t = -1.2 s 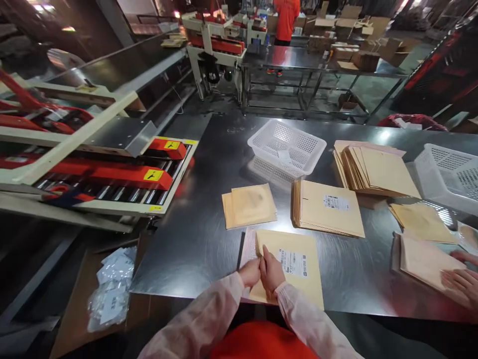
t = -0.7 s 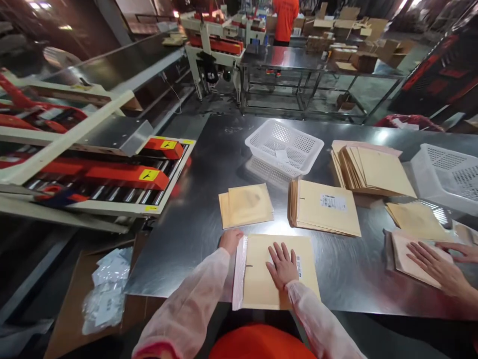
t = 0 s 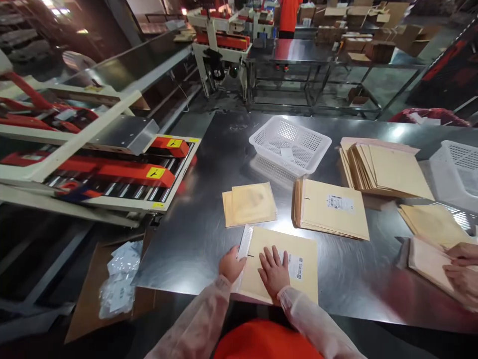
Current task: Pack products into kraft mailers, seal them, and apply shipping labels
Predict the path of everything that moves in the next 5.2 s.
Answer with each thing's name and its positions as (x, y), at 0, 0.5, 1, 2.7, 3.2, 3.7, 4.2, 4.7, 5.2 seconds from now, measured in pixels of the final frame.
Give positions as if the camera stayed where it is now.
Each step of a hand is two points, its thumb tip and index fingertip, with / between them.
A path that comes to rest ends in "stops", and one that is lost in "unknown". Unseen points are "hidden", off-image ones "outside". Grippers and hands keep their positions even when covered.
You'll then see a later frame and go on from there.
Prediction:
kraft mailer with label: (276, 266) (287, 266) (289, 263) hidden (325, 244) stops
kraft mailer with label: (333, 208) (333, 208) (333, 208) (285, 278) (284, 287) (275, 258) (282, 269) (284, 274) (276, 275)
flat yellow product sachet: (253, 202) (253, 202) (253, 202) (248, 298) hidden hidden hidden hidden hidden
pink adhesive liner strip: hidden hidden hidden (245, 252) (247, 287) (193, 263) (215, 267) (210, 271) (206, 274)
left hand: (241, 256)/(238, 245) (261, 232)/(262, 232) (244, 272)/(243, 274) (256, 266)/(259, 266) (247, 250)/(247, 251) (162, 232)/(148, 250) (252, 255)/(253, 244) (272, 230)/(266, 233) (242, 300)/(237, 305)
right hand: (258, 268)/(257, 254) (258, 269)/(259, 254) (259, 266)/(260, 253) (258, 285)/(257, 268) (270, 269)/(273, 253) (271, 267)/(268, 254) (267, 287)/(263, 269) (263, 286)/(260, 269) (262, 291)/(256, 277)

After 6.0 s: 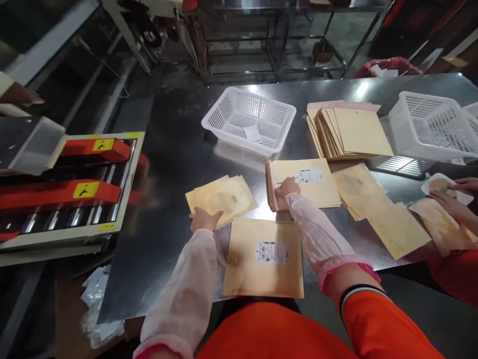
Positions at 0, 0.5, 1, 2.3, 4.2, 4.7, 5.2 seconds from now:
kraft mailer with label: (306, 182) (303, 221) (289, 246) (275, 255) (277, 255) (277, 255) hidden
kraft mailer with label: hidden (305, 183) (305, 183) (305, 183) (318, 181) (294, 246) (277, 258)
flat yellow product sachet: (226, 200) (204, 208) hidden hidden hidden hidden hidden
flat yellow product sachet: hidden hidden (212, 202) (212, 202) (213, 201) (228, 249) hidden
bunch of pink liner strips: hidden hidden hidden (178, 264) (190, 258) (186, 300) (201, 275)
left hand: (222, 211)/(199, 211) (190, 219)/(188, 223) unknown
right hand: (279, 184)/(286, 182) (278, 224)/(277, 216) (260, 250)/(255, 235) (252, 254)/(252, 239) (297, 179)/(298, 175) (264, 244)/(260, 231) (249, 268)/(243, 251)

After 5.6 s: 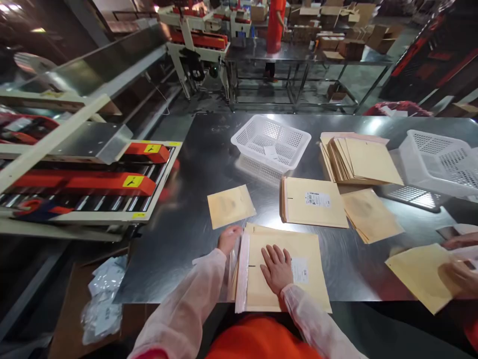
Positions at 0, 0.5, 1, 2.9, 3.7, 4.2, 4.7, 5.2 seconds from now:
kraft mailer with label: (315, 202) (315, 202) (315, 202) (301, 216) (287, 274) (285, 278) (286, 278) (291, 277)
flat yellow product sachet: (231, 205) (231, 205) (231, 205) (220, 208) hidden hidden hidden hidden
bunch of pink liner strips: (200, 260) (208, 243) (192, 263) (205, 252) (209, 250) (212, 249) (228, 256) (228, 266)
left hand: (238, 227)/(239, 229) (249, 230)/(248, 229) (194, 218)/(191, 221) (205, 218)/(203, 221) (259, 274)/(261, 278) (251, 235)/(253, 238) (230, 228)/(230, 232) (261, 264)/(259, 254)
right hand: (261, 265)/(261, 250) (264, 262)/(263, 248) (262, 261)/(267, 244) (279, 218)/(280, 214) (261, 273)/(259, 255) (263, 271)/(265, 257) (270, 265)/(272, 252) (269, 270)/(270, 255)

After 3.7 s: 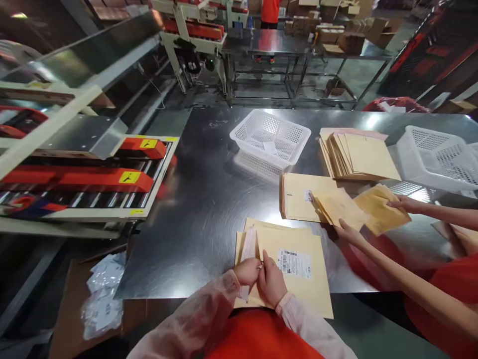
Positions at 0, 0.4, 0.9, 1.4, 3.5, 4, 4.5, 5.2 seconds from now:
kraft mailer with label: (305, 196) (305, 196) (305, 196) (305, 196) (327, 190) (310, 245) (284, 269) (294, 264)
flat yellow product sachet: hidden hidden (243, 195) (243, 195) (226, 202) (249, 254) hidden hidden
bunch of pink liner strips: (210, 245) (212, 244) (229, 251) (229, 260) (222, 253) (212, 301) (230, 294) (203, 255)
left hand: (260, 267)/(262, 271) (251, 230)/(254, 232) (231, 223)/(230, 227) (261, 258)/(259, 248) (215, 211)/(209, 226) (232, 252)/(224, 257) (253, 250)/(254, 247) (198, 222)/(196, 226)
right hand: (262, 267)/(260, 249) (264, 265)/(265, 251) (270, 258)/(272, 247) (270, 263)/(270, 249) (304, 196)/(304, 195) (284, 253)/(281, 239) (262, 272)/(260, 252) (270, 262)/(273, 246)

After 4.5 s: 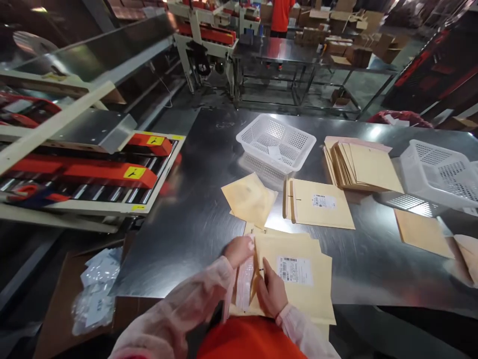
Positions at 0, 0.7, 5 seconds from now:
kraft mailer with label: (321, 203) (321, 203) (288, 275)
bunch of pink liner strips: (228, 297) (203, 255) (220, 253)
left hand: (254, 254)/(255, 251) (200, 222)/(198, 226) (258, 253)/(258, 242)
right hand: (261, 277)/(260, 257) (269, 267)/(273, 251) (267, 272)/(266, 256)

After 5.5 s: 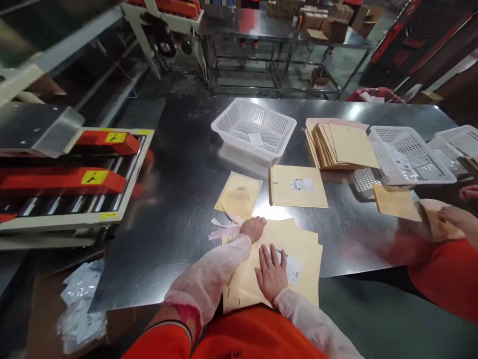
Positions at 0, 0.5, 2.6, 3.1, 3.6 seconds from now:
kraft mailer with label: (298, 186) (298, 186) (282, 278) (280, 268) (281, 264)
bunch of pink liner strips: (225, 228) (188, 287) hidden hidden (205, 252)
left hand: (264, 223)/(262, 225) (224, 285)/(221, 293) unknown
right hand: (257, 270)/(258, 250) (259, 263)/(258, 250) (257, 270)/(253, 250) (266, 259)/(266, 245) (263, 267)/(263, 250)

